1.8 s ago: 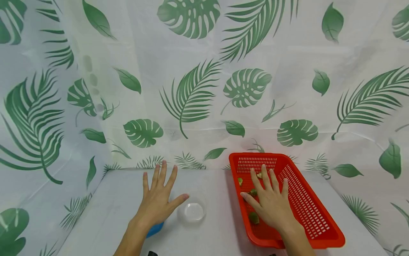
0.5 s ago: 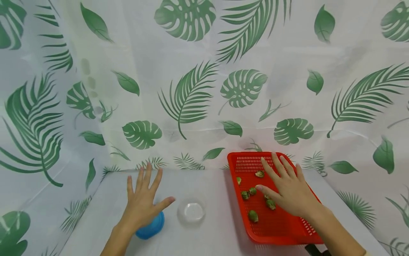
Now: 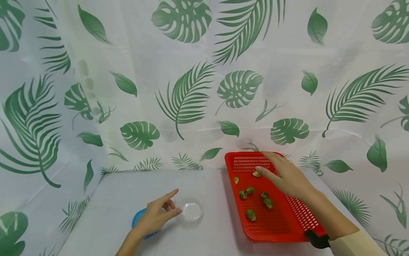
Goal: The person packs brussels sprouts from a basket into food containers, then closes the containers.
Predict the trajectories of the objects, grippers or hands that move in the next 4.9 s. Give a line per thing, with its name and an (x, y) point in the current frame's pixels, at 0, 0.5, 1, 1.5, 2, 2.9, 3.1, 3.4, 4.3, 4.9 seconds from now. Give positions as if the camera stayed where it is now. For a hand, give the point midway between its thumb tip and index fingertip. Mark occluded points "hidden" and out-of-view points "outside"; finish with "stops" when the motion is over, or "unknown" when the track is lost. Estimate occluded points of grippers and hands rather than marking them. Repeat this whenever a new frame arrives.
right hand: (265, 160) (264, 164) (264, 161) (262, 163) (265, 167) (263, 173) (263, 176) (262, 178) (260, 177) (257, 171)

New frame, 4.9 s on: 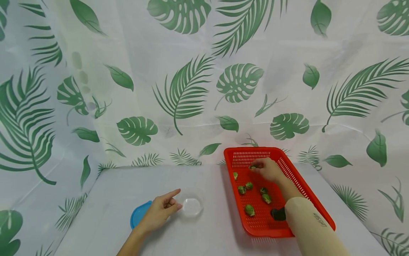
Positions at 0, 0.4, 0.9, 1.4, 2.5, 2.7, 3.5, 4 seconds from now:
green brussels sprout: (253, 169) (248, 164) (245, 161) (238, 158) (216, 156) (215, 156) (200, 169) (191, 180)
right hand: (257, 166) (253, 163) (249, 160) (244, 158) (222, 157) (221, 156) (206, 169) (197, 181)

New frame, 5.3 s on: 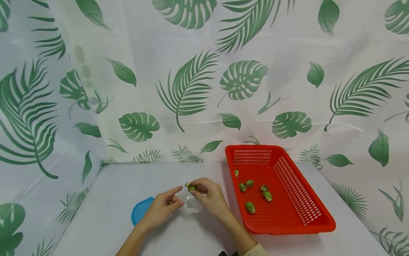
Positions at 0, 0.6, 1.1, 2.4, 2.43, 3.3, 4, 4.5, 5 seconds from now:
green brussels sprout: (191, 188) (189, 192) (190, 193) (188, 200) stops
right hand: (196, 188) (195, 193) (195, 193) (194, 199) (194, 199) (195, 197) (196, 187) (197, 182) (203, 177)

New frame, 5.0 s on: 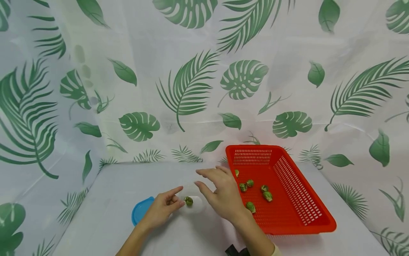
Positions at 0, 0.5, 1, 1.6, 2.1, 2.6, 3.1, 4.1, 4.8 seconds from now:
right hand: (203, 177) (213, 167) (226, 158) (235, 152) (239, 154) (243, 155) (246, 160) (244, 173) (245, 176)

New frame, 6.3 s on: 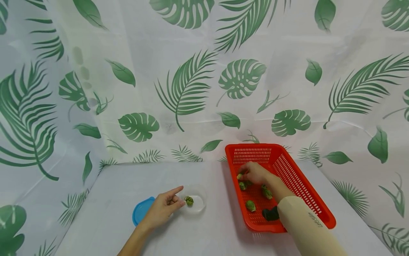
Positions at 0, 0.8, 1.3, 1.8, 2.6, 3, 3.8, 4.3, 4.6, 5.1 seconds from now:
small pale green brussels sprout: (240, 176) (241, 161) (234, 158) (223, 155) (207, 157) (201, 163) (194, 174) (191, 182) (194, 183) (194, 185)
right hand: (245, 176) (245, 161) (240, 160) (229, 157) (213, 160) (207, 164) (199, 176) (196, 183) (198, 183) (199, 186)

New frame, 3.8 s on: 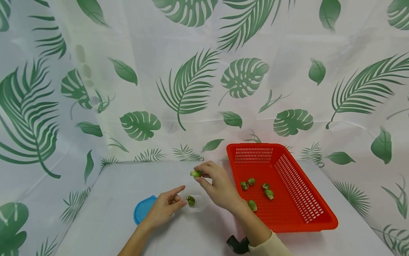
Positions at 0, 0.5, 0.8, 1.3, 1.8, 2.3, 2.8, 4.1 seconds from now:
small pale green brussels sprout: (196, 174) (193, 181) (195, 182) (196, 185) (196, 189) (196, 191) (195, 192) (195, 195)
right hand: (201, 175) (198, 182) (200, 182) (201, 185) (201, 190) (201, 192) stops

